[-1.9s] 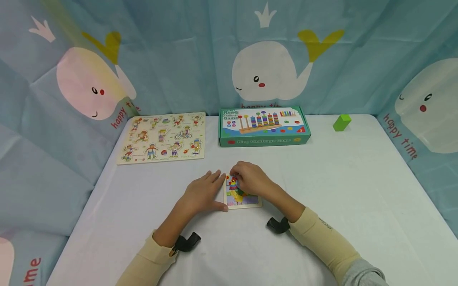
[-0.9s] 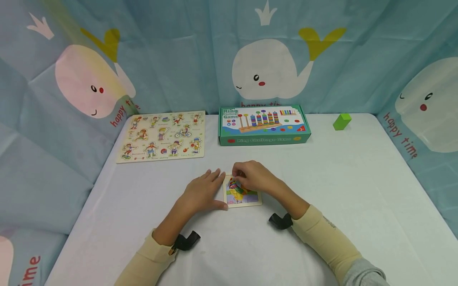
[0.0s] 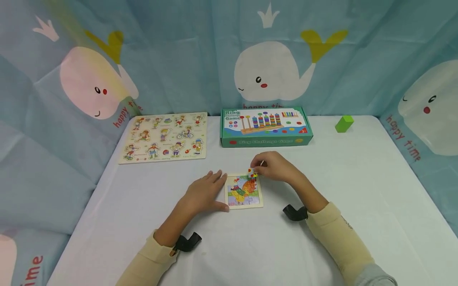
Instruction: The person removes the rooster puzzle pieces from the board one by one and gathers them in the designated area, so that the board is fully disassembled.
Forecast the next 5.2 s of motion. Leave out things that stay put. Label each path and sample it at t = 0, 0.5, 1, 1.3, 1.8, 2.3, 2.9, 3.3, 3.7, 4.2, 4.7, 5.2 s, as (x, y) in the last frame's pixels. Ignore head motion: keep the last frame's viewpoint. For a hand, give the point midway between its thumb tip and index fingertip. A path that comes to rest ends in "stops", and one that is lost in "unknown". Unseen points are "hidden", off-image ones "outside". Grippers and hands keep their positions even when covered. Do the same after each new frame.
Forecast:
rooster head puzzle piece: (253, 175) (276, 173) (276, 176) stops
blue sky puzzle piece with orange tab: (242, 181) (242, 181) (242, 181) (242, 181) (242, 181) (242, 181) (241, 181) (241, 180) (241, 180) (240, 181) (249, 177) (274, 172)
right hand: (249, 171) (273, 171) (273, 173) (272, 171) (257, 175) (235, 182) (236, 185) (235, 185) (235, 184) (236, 182) (245, 176) (272, 171)

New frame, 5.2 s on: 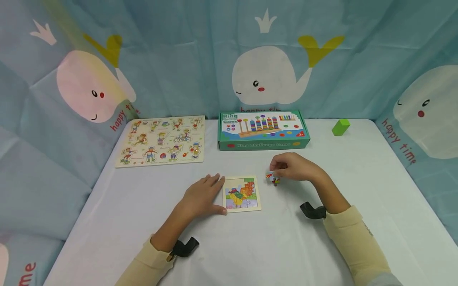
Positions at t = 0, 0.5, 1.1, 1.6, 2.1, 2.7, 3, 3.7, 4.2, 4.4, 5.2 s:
blue sky puzzle piece with orange tab: (271, 176) (285, 178) (286, 179) (286, 178) (287, 178) stops
right hand: (270, 174) (282, 176) (285, 177) (284, 177) (284, 175) (262, 180) (245, 188) (242, 192) (240, 189) (240, 190) (243, 186)

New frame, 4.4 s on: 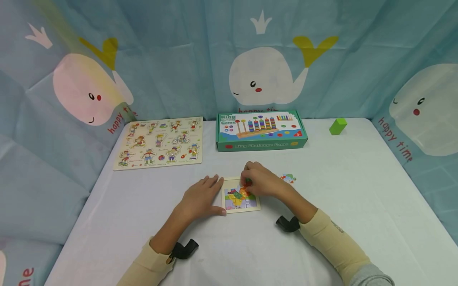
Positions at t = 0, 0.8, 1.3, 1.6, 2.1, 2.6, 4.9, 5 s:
green and red tail puzzle piece: (248, 184) (249, 183) (257, 184) (274, 180) (302, 175) (310, 177) stops
right hand: (239, 190) (242, 186) (253, 182) (272, 177) (300, 171) (307, 172) (230, 193) (231, 192)

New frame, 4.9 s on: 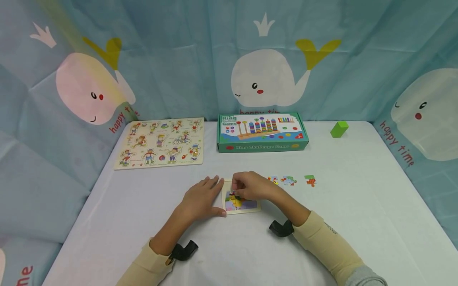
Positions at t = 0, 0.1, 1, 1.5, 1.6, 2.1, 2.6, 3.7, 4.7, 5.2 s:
lilac and green rooster chest puzzle piece: (231, 195) (232, 195) (255, 190) (272, 193) (274, 193) (278, 194) stops
green and yellow rooster body puzzle piece: (240, 199) (240, 199) (240, 199) (240, 199) (240, 199) (240, 199) (240, 199) (239, 194) (256, 192) (279, 189)
right hand: (231, 194) (231, 193) (256, 189) (272, 191) (274, 192) (278, 191) (257, 190) (238, 193) (257, 188) (281, 186)

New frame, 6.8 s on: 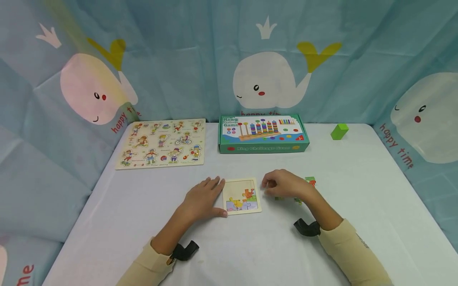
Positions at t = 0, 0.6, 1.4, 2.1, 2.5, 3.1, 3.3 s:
orange tail feather puzzle piece: (249, 195) (248, 194) (249, 195) (248, 194) (252, 193) (286, 178) (292, 177)
right hand: (261, 193) (248, 196) (247, 197) (245, 200) (248, 198) (284, 182) (291, 181)

